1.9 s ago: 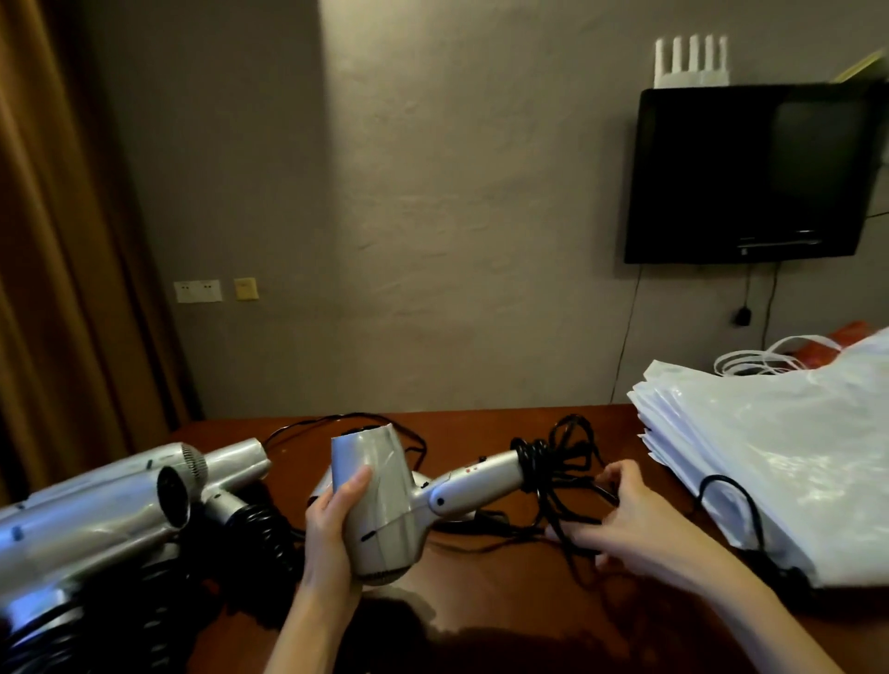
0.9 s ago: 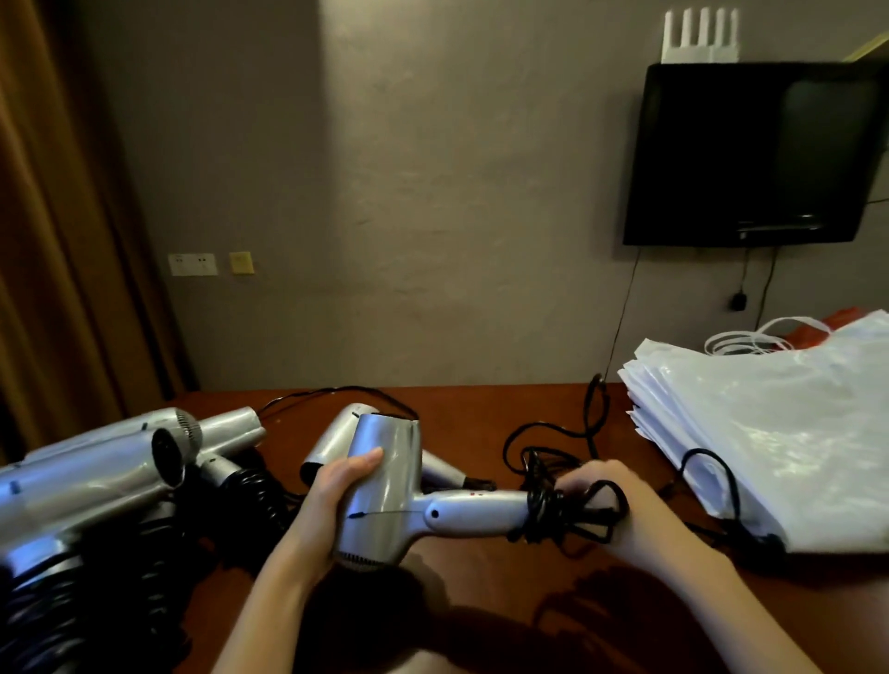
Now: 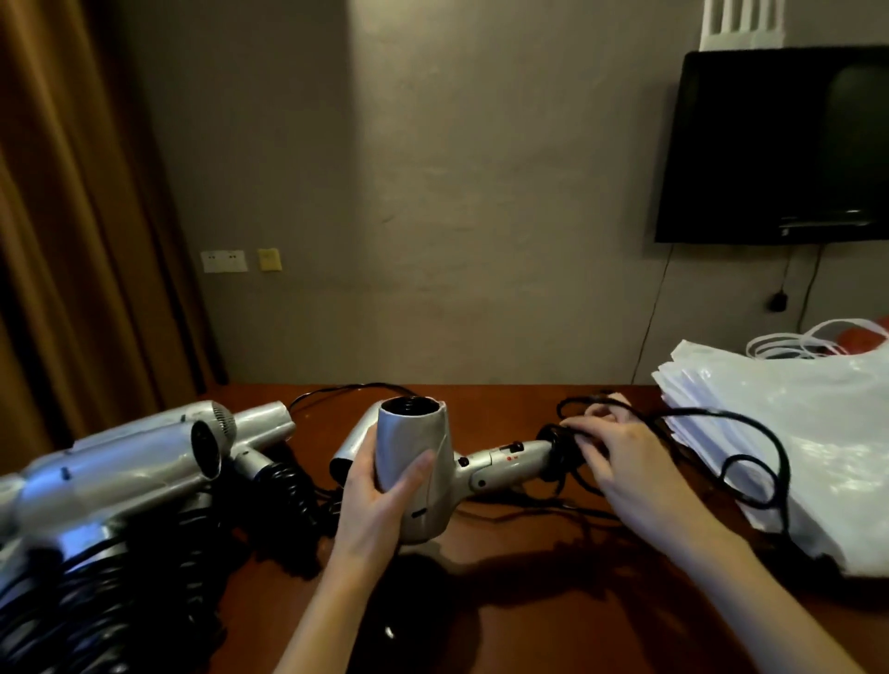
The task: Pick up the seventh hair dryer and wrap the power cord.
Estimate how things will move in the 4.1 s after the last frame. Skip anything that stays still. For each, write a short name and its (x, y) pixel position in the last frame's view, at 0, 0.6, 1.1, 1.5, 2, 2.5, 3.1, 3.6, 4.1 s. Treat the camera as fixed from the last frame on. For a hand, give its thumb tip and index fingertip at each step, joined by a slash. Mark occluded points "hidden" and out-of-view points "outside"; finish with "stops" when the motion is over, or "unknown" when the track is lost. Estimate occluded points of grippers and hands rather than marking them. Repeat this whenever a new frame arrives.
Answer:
silver hair dryer with black cord: (447, 472) (434, 466) (434, 467) (421, 466) (422, 466) (415, 457) (436, 475) (455, 511) (470, 523)
left hand: (451, 473)/(412, 416) (428, 459)/(386, 400) (431, 456)/(390, 407) (400, 451)/(394, 418) (397, 450)/(391, 427) (383, 429)/(382, 421) (395, 429)/(419, 441) (424, 449)/(468, 486) (456, 470)/(467, 479)
right hand: (576, 432)/(557, 416) (578, 433)/(573, 427) (552, 466)/(535, 454) (560, 473)/(561, 481) (529, 509)/(537, 506) (547, 477)/(547, 480) (542, 500)/(558, 522) (546, 490)/(572, 503) (566, 482)/(548, 465)

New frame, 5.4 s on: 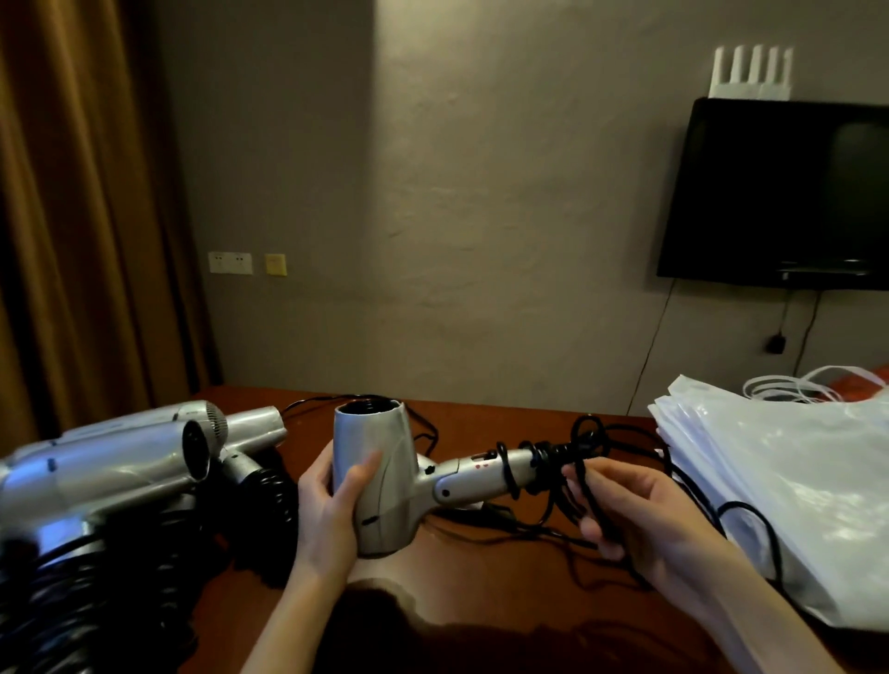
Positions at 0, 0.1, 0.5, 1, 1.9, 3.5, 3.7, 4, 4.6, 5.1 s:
silver hair dryer with black cord: (417, 484) (426, 490) (400, 475) (421, 491) (436, 505) (425, 485) (425, 486) (437, 507) (461, 552) (416, 505)
left hand: (390, 461)/(381, 439) (407, 470)/(392, 434) (357, 445)/(365, 442) (387, 455)/(393, 445) (398, 461)/(425, 487) (387, 434)/(387, 444) (382, 438)/(388, 437) unknown
right hand: (604, 511)/(556, 485) (557, 503)/(535, 489) (574, 490)/(560, 488) (546, 447)/(538, 447) (561, 529)/(569, 547) (541, 496)/(528, 511) (544, 504)/(521, 524) unknown

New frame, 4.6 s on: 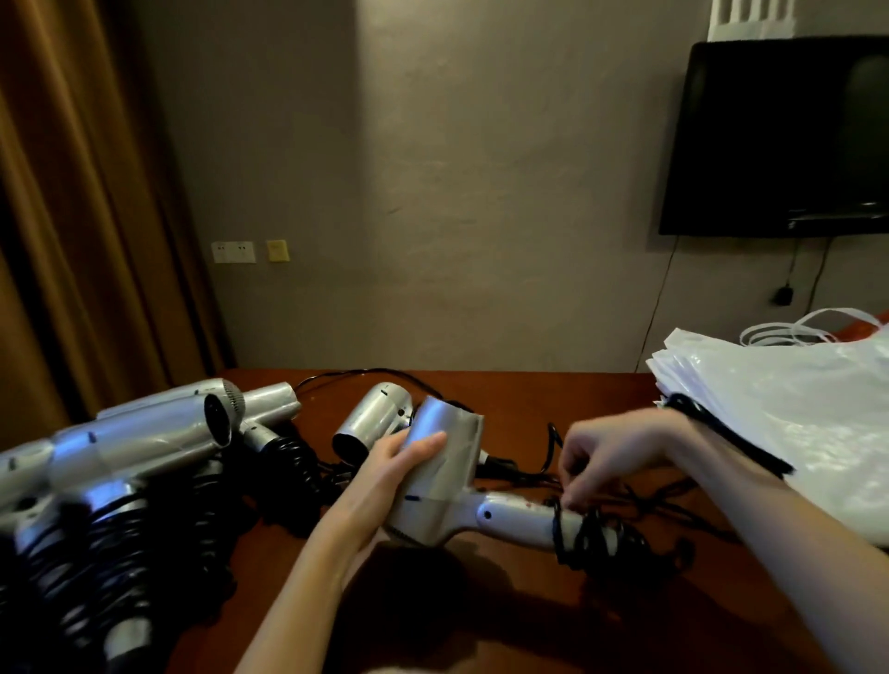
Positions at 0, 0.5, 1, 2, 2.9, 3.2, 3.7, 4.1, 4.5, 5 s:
silver hair dryer with black cord: (464, 497) (421, 460) (406, 453) (425, 467) (437, 482) (425, 470) (396, 433) (410, 442) (431, 464) (453, 498)
left hand: (458, 441)/(455, 450) (399, 418)/(397, 408) (380, 409)/(381, 412) (387, 417)/(427, 448) (424, 431)/(425, 424) (407, 423)/(411, 418) (354, 393)/(371, 406) (368, 398)/(399, 414) (391, 411)/(429, 435) (444, 446)/(449, 449)
right hand: (557, 495)/(570, 502) (542, 413)/(527, 413) (501, 461)/(488, 422) (521, 510)/(512, 535) (532, 474)/(508, 470) (529, 467)/(523, 460) (489, 462)/(489, 475) (507, 481)/(503, 511) (522, 528)/(533, 518) (503, 453)/(500, 458)

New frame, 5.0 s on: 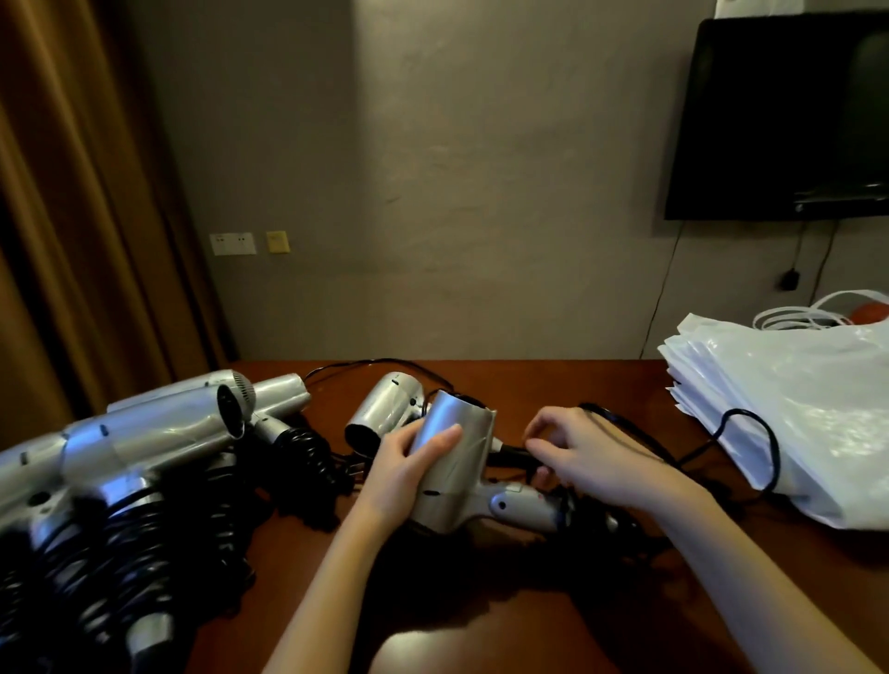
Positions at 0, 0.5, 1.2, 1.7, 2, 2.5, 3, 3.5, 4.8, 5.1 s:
silver hair dryer with black cord: (472, 484) (450, 457) (422, 430) (425, 429) (442, 449) (472, 485) (479, 448) (444, 423) (470, 464) (490, 472)
left hand: (464, 432)/(466, 435) (430, 408)/(434, 412) (394, 396)/(396, 401) (376, 394)/(410, 402) unknown
right hand: (521, 439)/(518, 443) (541, 435)/(538, 441) (519, 423)/(515, 433) (503, 456)/(507, 501) unknown

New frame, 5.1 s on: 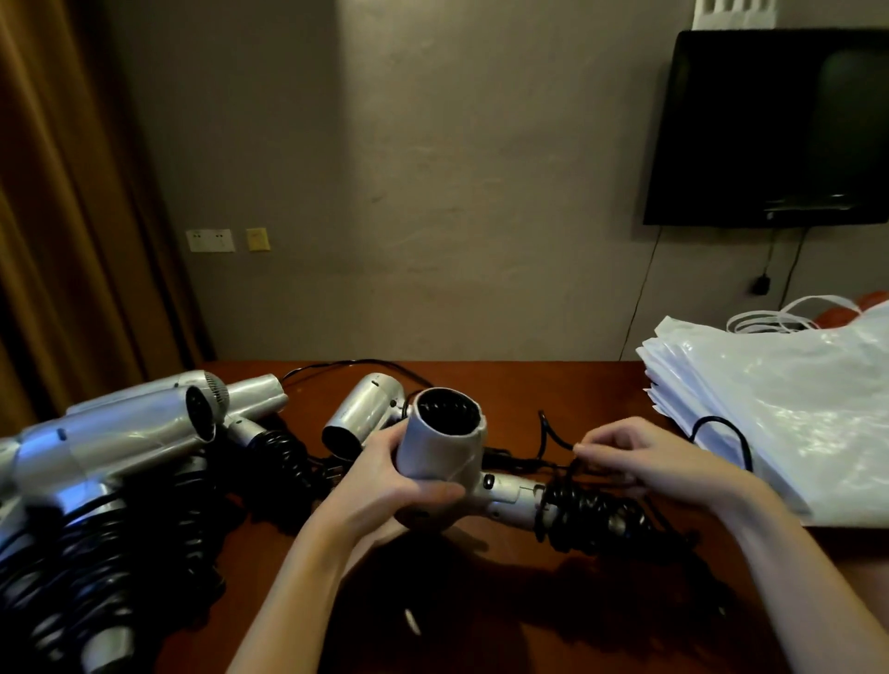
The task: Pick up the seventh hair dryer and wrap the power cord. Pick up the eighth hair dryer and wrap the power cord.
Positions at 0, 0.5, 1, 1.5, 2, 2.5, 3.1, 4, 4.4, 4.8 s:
silver hair dryer with black cord: (469, 475) (446, 437) (436, 424) (420, 415) (431, 437) (478, 516) (461, 456) (291, 496) (310, 517) (320, 495)
left hand: (464, 498)/(460, 438) (455, 459)/(422, 394) (449, 444)/(414, 382) (434, 434)/(402, 386) (416, 430)/(411, 405) (483, 498)/(471, 481) (413, 417)/(387, 409) (298, 545)/(291, 548) (308, 558)/(291, 564) (329, 450)/(296, 460)
right hand: (563, 455)/(565, 476) (525, 425)/(504, 406) (506, 426)/(496, 386) (491, 443)/(469, 426) (504, 479)/(491, 498) (530, 500)/(517, 496) (469, 474)/(487, 477) (266, 518)/(331, 562) (347, 482)/(364, 516) (429, 428)/(440, 406)

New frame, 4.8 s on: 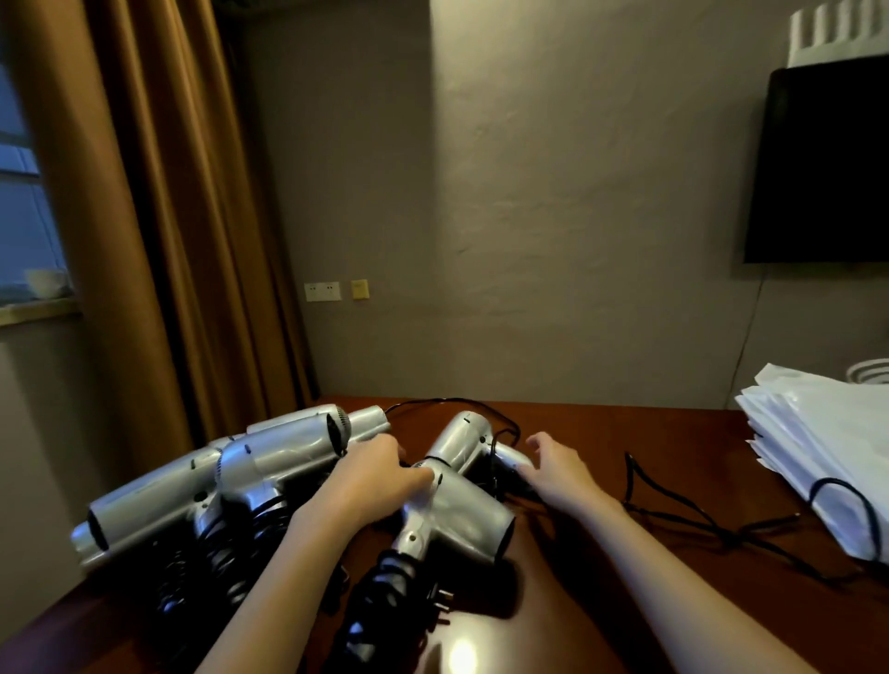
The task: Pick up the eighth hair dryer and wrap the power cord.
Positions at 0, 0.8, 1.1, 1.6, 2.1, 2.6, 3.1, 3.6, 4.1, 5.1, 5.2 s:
silver hair dryer with black cord: (479, 442) (584, 443) (569, 443) (544, 419) (525, 406) (553, 427) (583, 463) (545, 424) (528, 412) (558, 444) (567, 456)
left hand: (437, 472)/(410, 479) (581, 414)/(570, 435) (559, 422)/(552, 426) (521, 407)/(527, 410) (501, 396)/(505, 396) (528, 414)/(551, 423) (571, 438)/(567, 440) (531, 412)/(529, 410) (504, 400)/(509, 402) (544, 429)/(560, 440) (553, 440)/(568, 452)
right hand: (518, 462)/(528, 443) (639, 467)/(637, 413) (702, 442)/(693, 423) (731, 440)/(714, 469) (798, 393)/(759, 409) (632, 476)/(611, 482) (690, 516)/(710, 534) (688, 453)/(655, 427) (673, 430)/(663, 414) (649, 488)/(640, 482) (658, 498)/(663, 493)

